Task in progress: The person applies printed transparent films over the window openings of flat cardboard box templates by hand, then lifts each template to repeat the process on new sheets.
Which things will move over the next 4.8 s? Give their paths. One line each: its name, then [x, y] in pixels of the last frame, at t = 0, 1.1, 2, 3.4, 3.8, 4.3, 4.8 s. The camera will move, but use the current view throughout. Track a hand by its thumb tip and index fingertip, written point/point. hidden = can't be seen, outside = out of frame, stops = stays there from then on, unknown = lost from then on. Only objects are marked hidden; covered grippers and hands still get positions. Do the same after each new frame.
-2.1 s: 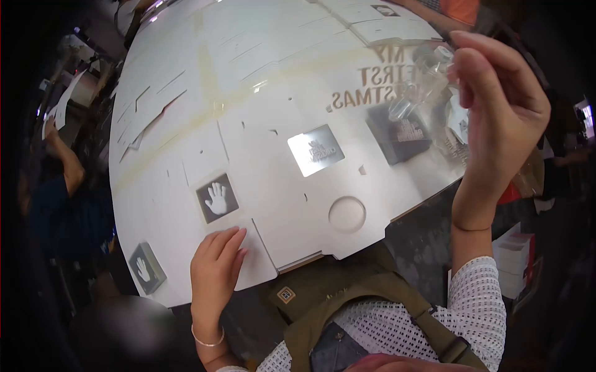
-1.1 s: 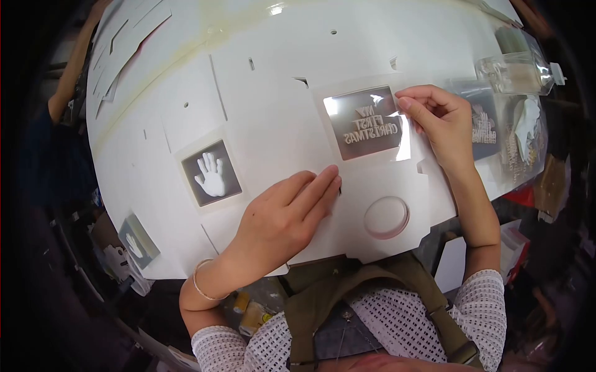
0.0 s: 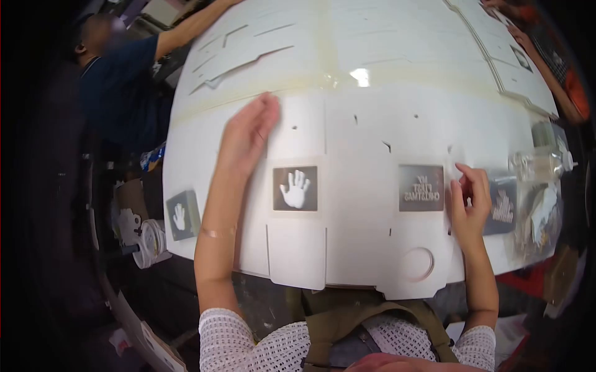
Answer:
white die-cut cardboard box template: [242, 51] [321, 151] [343, 210] [348, 198] stops
clear film with My First Christmas text: hidden hidden hidden [522, 217] [455, 207] [427, 190] [422, 189]
left hand: [259, 103]/[271, 99] [151, 169]/[170, 152] [227, 202]/[222, 192] [287, 180]/[292, 171] [369, 248]/[387, 233] [374, 242]/[394, 226] [377, 237]/[391, 223]
right hand: [459, 183]/[459, 165] [526, 206]/[499, 190] [441, 275]/[457, 250] [544, 212]/[540, 208] [480, 197]/[477, 191] [455, 183]/[452, 177] [450, 180]/[447, 175]

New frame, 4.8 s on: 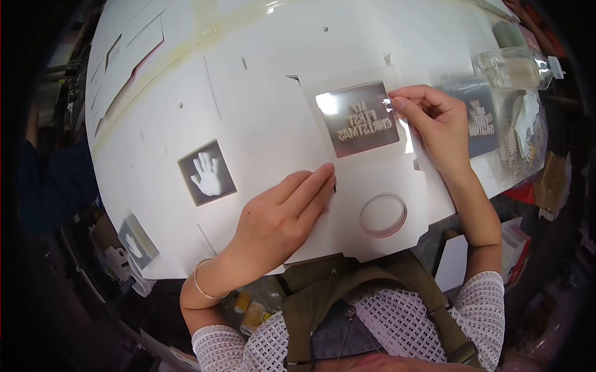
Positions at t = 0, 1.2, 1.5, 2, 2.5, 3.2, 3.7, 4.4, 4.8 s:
clear film with white handprint: [135, 244] [135, 244] [136, 238] [137, 231] [128, 260] [211, 174] stops
left hand: [315, 204]/[327, 181] [315, 211]/[332, 181] [122, 218]/[109, 207] [121, 235]/[121, 231] [104, 273]/[102, 260] [174, 243]/[169, 230] [196, 239]/[185, 225] [203, 236]/[191, 221] [203, 234]/[191, 220]
right hand: [397, 101]/[393, 95] [399, 102]/[399, 75] [430, 108]/[424, 90] [471, 161]/[471, 146] [337, 206]/[318, 200] [208, 149]/[209, 144] [210, 144]/[210, 139] [212, 145]/[211, 140] [221, 148]/[212, 142]

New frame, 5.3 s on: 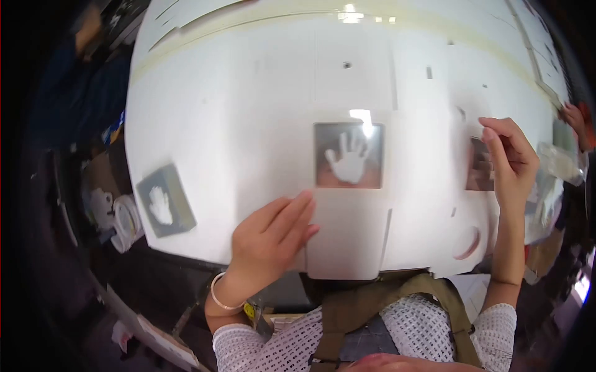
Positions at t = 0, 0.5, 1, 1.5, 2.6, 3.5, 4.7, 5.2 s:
white die-cut cardboard box template: outside outside outside outside outside [359, 57] [386, 169] [413, 165]
clear film with My First Christmas text: hidden hidden hidden hidden hidden hidden [538, 204] [531, 186]
left hand: [307, 227]/[308, 205] [291, 220]/[295, 188] [299, 204]/[304, 175] [303, 205]/[302, 180] [209, 25]/[223, 21] [53, 181]/[81, 98] [229, 189]/[222, 176] [222, 206]/[215, 181]
right hand: [489, 130]/[483, 120] [535, 168]/[533, 157] [529, 169]/[528, 158] [521, 165]/[521, 152] [519, 174]/[518, 167] [574, 179]/[554, 149] [502, 253]/[510, 236] [540, 181]/[539, 185]

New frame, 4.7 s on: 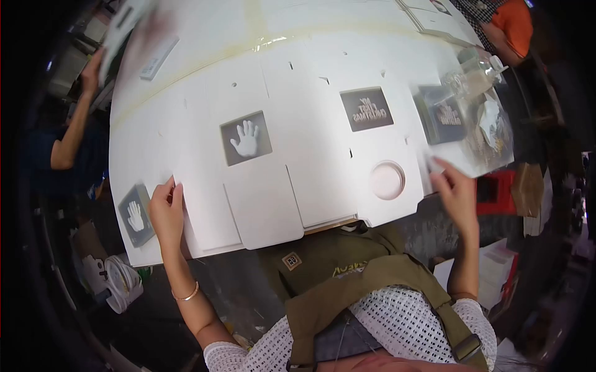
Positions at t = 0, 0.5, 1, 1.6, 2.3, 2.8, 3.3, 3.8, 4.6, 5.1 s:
white die-cut cardboard box template: [298, 153] [303, 133] stops
clear film with My First Christmas text: [447, 113] [449, 115] [462, 106] [400, 117] [393, 129] [385, 152] [348, 150] [292, 141] hidden hidden
clear film with My First Christmas text: hidden hidden hidden hidden hidden [390, 155] [361, 147] [357, 156] [426, 136] hidden
left hand: [178, 185]/[175, 179] [170, 187]/[165, 172] [226, 137]/[228, 115] [366, 137]/[371, 135] [353, 133]/[362, 138] [333, 155]/[347, 156] [314, 148]/[337, 144] [250, 143]/[279, 132] unknown
right hand: [439, 177]/[439, 159] [460, 107]/[462, 113] [482, 104]/[480, 105] [420, 112]/[422, 114] [418, 116]/[418, 122] [434, 129]/[438, 124] [390, 121]/[391, 119] [387, 137]/[389, 133] [447, 132]/[449, 130] [451, 124]/[446, 121]

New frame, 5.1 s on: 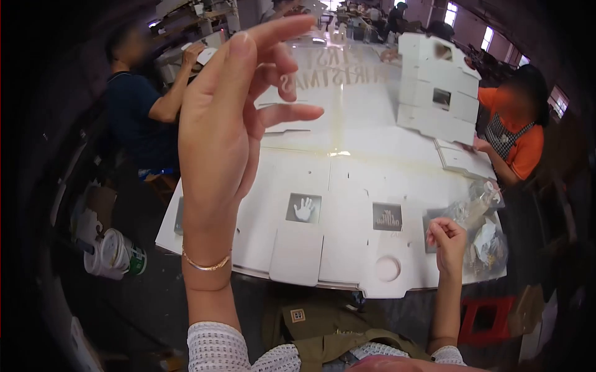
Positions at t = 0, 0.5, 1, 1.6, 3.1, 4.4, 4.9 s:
clear film with My First Christmas text: [331, 60] [397, 216] [391, 219] [388, 219] [382, 217] stops
clear film with white handprint: hidden hidden hidden hidden hidden [235, 192] [268, 200]
left hand: [233, 36]/[295, 22] [366, 248]/[367, 259] [362, 241]/[370, 248] [364, 242]/[373, 248] [207, 193]/[204, 187] [222, 177]/[232, 180] [246, 189]/[256, 190]
right hand: [434, 225]/[432, 223] [423, 212]/[421, 212] [409, 213]/[408, 212] [408, 214]/[408, 212] [423, 235]/[420, 231] [341, 180]/[334, 184] [296, 181]/[300, 185]

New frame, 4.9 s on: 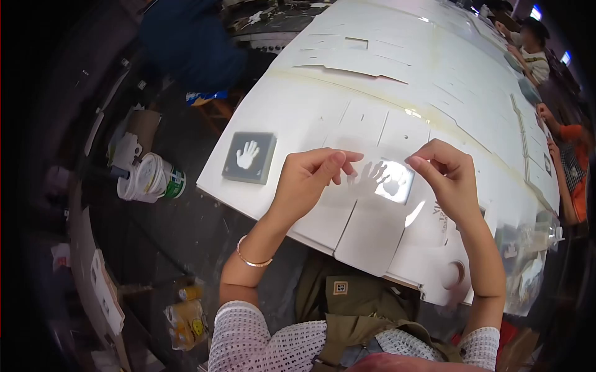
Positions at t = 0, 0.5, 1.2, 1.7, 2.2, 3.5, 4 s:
clear film with My First Christmas text: [441, 216] [459, 215] [481, 215] hidden hidden [447, 192] [469, 201]
clear film with white handprint: [372, 177] [355, 178] [441, 137] [433, 189] [401, 185] [394, 181] [393, 182]
clear film with white handprint: [369, 177] [349, 176] [248, 143] [245, 156] stops
left hand: [347, 156]/[358, 158] [316, 158]/[336, 153] [221, 124]/[231, 120] [235, 140]/[232, 132] [353, 197]/[361, 186] [359, 209]/[365, 195] [363, 212]/[372, 190]
right hand: [415, 162]/[416, 168] [404, 165]/[400, 188] [492, 149]/[489, 138] [462, 172]/[458, 170] [432, 165]/[428, 164] [424, 167]/[420, 167] [453, 162]/[450, 164]

